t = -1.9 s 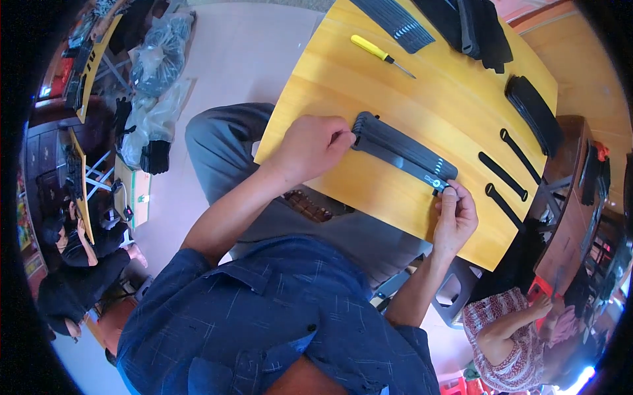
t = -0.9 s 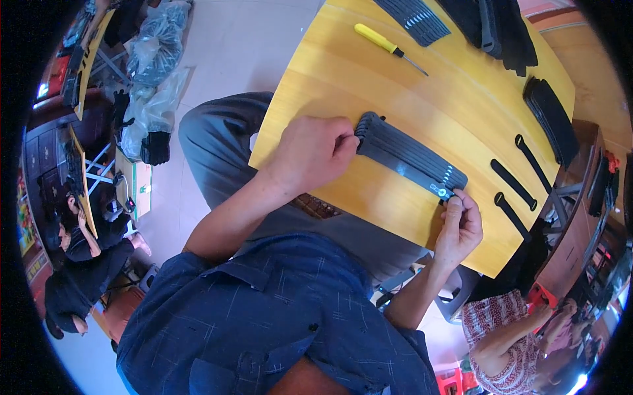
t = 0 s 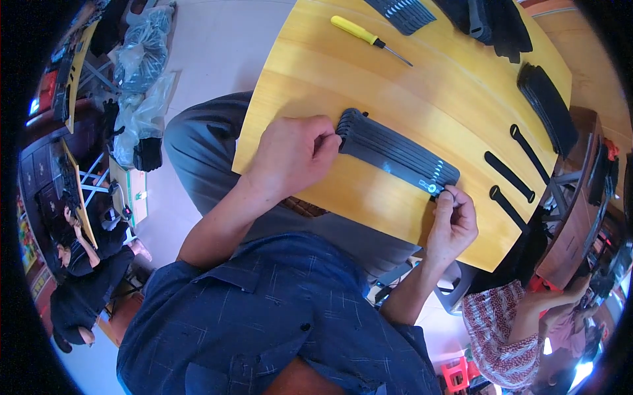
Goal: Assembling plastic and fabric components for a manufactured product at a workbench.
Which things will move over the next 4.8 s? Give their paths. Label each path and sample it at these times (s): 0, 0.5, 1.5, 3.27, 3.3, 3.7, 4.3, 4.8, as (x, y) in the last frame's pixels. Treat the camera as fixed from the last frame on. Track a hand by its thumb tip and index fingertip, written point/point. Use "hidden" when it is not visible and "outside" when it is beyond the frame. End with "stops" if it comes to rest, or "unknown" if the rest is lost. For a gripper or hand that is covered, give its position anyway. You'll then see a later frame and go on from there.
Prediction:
left hand: (334, 139)/(323, 143) (336, 137)/(323, 142) (334, 138)/(321, 140) (338, 130)/(326, 130) (337, 131)/(325, 132) (359, 186)/(378, 153) (352, 193)/(362, 136) (338, 183)/(342, 126)
right hand: (445, 193)/(447, 188) (446, 193)/(447, 189) (445, 188)/(444, 188) (453, 182)/(468, 183) (453, 183)/(471, 181) (365, 188)/(393, 150) (398, 202)/(444, 174) (394, 194)/(442, 167)

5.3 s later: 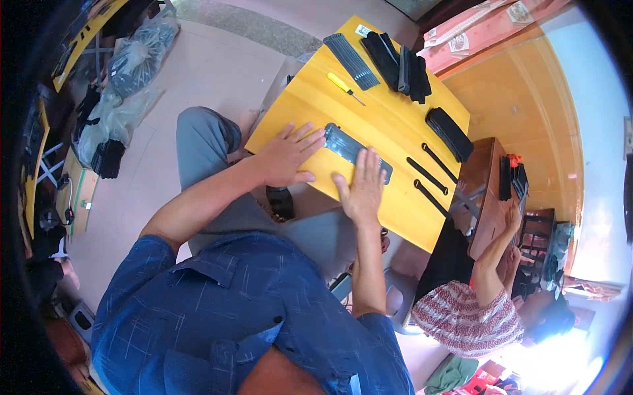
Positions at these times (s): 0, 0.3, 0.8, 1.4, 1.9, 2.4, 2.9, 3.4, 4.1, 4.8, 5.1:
black hook-and-loop strap with logo: (432, 199) (432, 199) (422, 214) (375, 216) (350, 184) (357, 176) (345, 137) (288, 85) (358, 202) (352, 178) (350, 171)
left hand: (312, 178)/(320, 139) (312, 179)/(323, 141) (305, 230)/(323, 206) (335, 222)/(347, 203) (308, 160)/(308, 162) (314, 166)/(327, 142) (346, 142)/(350, 131) (289, 86)/(291, 81) (321, 164)/(327, 144) (318, 155)/(317, 158) (313, 153)/(311, 156)
right hand: (335, 175)/(366, 152) (370, 191)/(399, 177) (384, 210)/(410, 201) (359, 221)/(362, 212) (375, 203)/(373, 203) (370, 210)/(368, 207) (363, 175)/(350, 166) (335, 173)/(353, 148) (342, 189)/(342, 186) (374, 196)/(376, 195) (379, 195)/(381, 193)

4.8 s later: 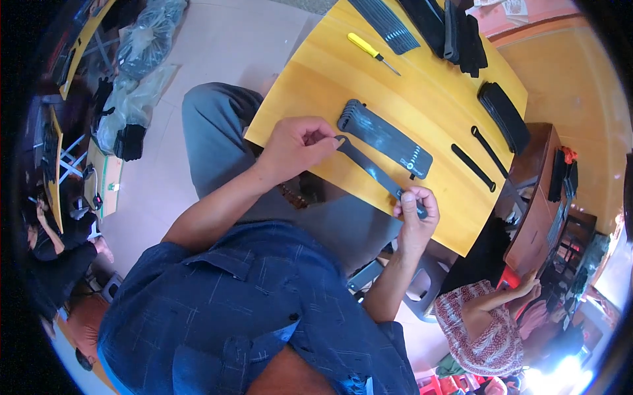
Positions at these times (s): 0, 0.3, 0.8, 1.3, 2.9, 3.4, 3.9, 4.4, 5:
black hook-and-loop strap with logo: (377, 174) (375, 163) (377, 155) (378, 156) (374, 155) (374, 153) (373, 151) (375, 147) (380, 146)
left hand: (335, 141)/(334, 144) (329, 138)/(327, 141) (333, 132)/(327, 133) (333, 129)/(325, 132) (331, 129)/(322, 133) (330, 128)/(321, 133) (331, 127)/(323, 131) (335, 122)/(324, 125) (376, 210)/(398, 169)
right hand: (405, 192)/(408, 190) (412, 189)/(415, 187) (423, 178)/(422, 178) (422, 181)/(423, 178) (421, 180)/(422, 179) (419, 177)/(419, 177) (417, 173)/(417, 175) (417, 169)/(420, 173) (374, 172)/(397, 147)

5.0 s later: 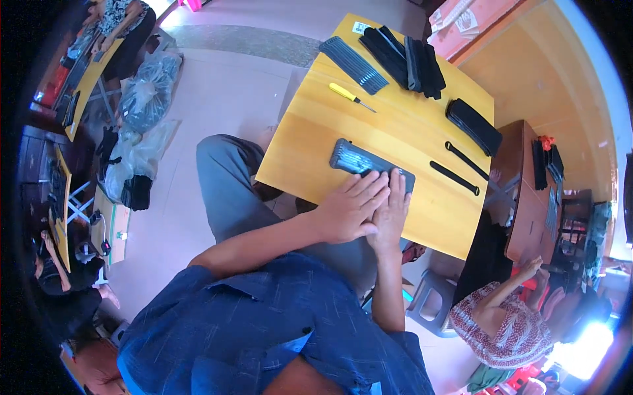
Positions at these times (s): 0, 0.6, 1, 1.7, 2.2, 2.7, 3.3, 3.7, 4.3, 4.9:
black hook-and-loop strap with logo: (455, 177) (455, 177) (455, 177) (455, 177) (455, 177) (457, 178) (433, 237) (391, 250) (362, 208) (366, 190)
left hand: (374, 229)/(387, 190) (329, 193)/(331, 147) (361, 209)/(372, 157) (353, 205)/(361, 157) (352, 217)/(369, 170) (357, 246)/(379, 205) (341, 266)/(362, 237) (363, 254)/(375, 225) (327, 199)/(329, 200) (325, 174)/(323, 178)
right hand: (368, 198)/(384, 173) (364, 199)/(386, 173) (352, 191)/(381, 161) (373, 205)/(412, 185) (362, 206)/(396, 178) (427, 180)/(449, 167) (404, 245)/(423, 234) (405, 254)/(408, 248) (402, 220)/(399, 217) (404, 204)/(406, 199)

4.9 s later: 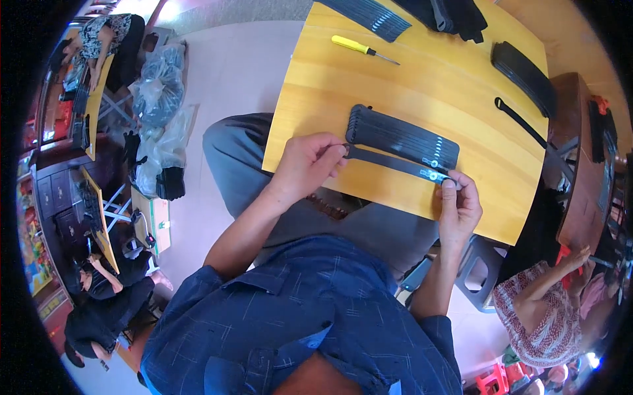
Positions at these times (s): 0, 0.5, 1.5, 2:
left hand: (344, 150)/(344, 155) (343, 141)/(340, 146) stops

